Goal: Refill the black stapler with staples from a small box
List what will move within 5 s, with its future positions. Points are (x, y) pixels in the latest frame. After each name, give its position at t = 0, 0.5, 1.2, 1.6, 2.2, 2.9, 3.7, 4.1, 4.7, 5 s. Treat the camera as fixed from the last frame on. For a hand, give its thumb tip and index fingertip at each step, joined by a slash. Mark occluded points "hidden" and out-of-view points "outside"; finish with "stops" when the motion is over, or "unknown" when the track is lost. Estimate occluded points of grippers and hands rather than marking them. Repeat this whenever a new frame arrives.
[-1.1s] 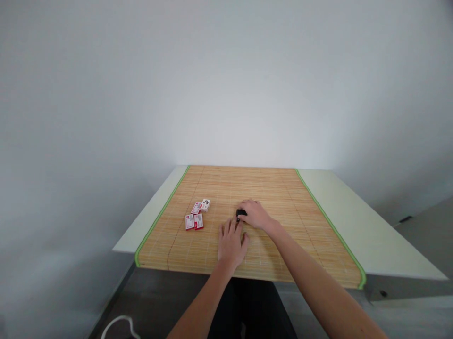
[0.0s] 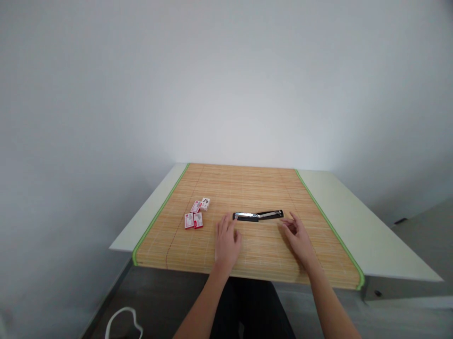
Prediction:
red and white staple box: (198, 220) (200, 221) (247, 238) (249, 238) (250, 239) (248, 237) (243, 238) (252, 238) stops
left hand: (236, 232)/(237, 220) (204, 229)/(201, 222) (246, 245)/(246, 233) (245, 244)/(243, 233) (246, 245)/(242, 233) (242, 243)/(239, 234) (242, 244)/(238, 234) (242, 244)/(239, 233) (245, 244)/(242, 234) (248, 245)/(246, 234)
right hand: (284, 225)/(290, 213) (286, 227)/(290, 217) (286, 229)/(285, 228) (265, 245)/(261, 242) (259, 245)/(256, 234) (255, 238)/(252, 235) (248, 236)/(248, 239) (262, 236)/(257, 236) (264, 244)/(259, 237) (259, 244)/(255, 238)

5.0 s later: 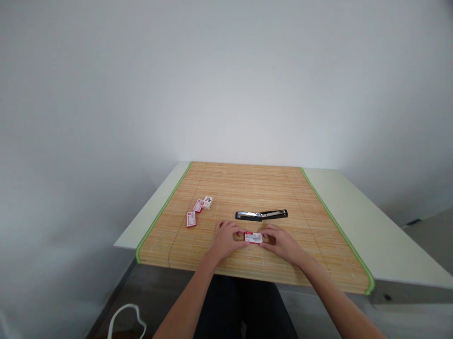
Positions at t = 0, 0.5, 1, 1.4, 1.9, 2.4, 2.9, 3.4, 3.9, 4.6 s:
black stapler: (261, 216) (261, 216) (262, 223) (262, 224) (261, 224) (265, 224) (249, 222) (257, 223) (262, 224) (262, 228)
red and white staple box: (253, 238) (253, 239) (253, 239) (253, 239) (253, 239) (253, 239) (253, 239) (255, 239) (241, 227) (253, 236)
strip of silver staples: (257, 234) (256, 234) (249, 222) (249, 222) (247, 223) hidden hidden hidden hidden hidden
left hand: (251, 245)/(248, 234) (242, 223)/(239, 210) (244, 230)/(245, 221) (244, 230)/(245, 222) (244, 231)/(245, 222) (244, 230)/(244, 222) (245, 230)/(245, 221) (250, 236)/(250, 225) (249, 230)/(244, 222) (257, 249)/(255, 230)
right hand: (262, 244)/(258, 238) (257, 238)/(255, 237) (254, 224)/(253, 223) (253, 224)/(252, 223) (253, 228)/(250, 225) (289, 227)/(284, 218) (247, 225)/(245, 220) (266, 227)/(261, 220) (266, 229)/(265, 218) (262, 234)/(262, 230)

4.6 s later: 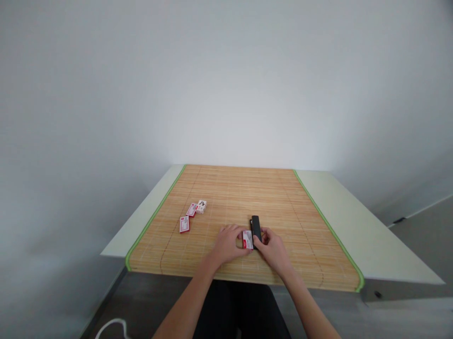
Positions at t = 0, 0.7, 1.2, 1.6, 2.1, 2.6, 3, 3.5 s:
red and white staple box: (184, 224) (184, 224) (191, 226) (246, 238) (248, 238) (248, 238) (248, 238) hidden
red and white staple box: (192, 210) (192, 210) (192, 210) (192, 210) (192, 210) (191, 217) (232, 226) (249, 238)
left hand: (252, 253)/(249, 234) (224, 239)/(219, 218) (196, 231)/(192, 216) (247, 250)/(250, 229) (233, 233)/(229, 213) (190, 225)/(195, 209) (226, 237)/(230, 217) (249, 250)/(253, 227)

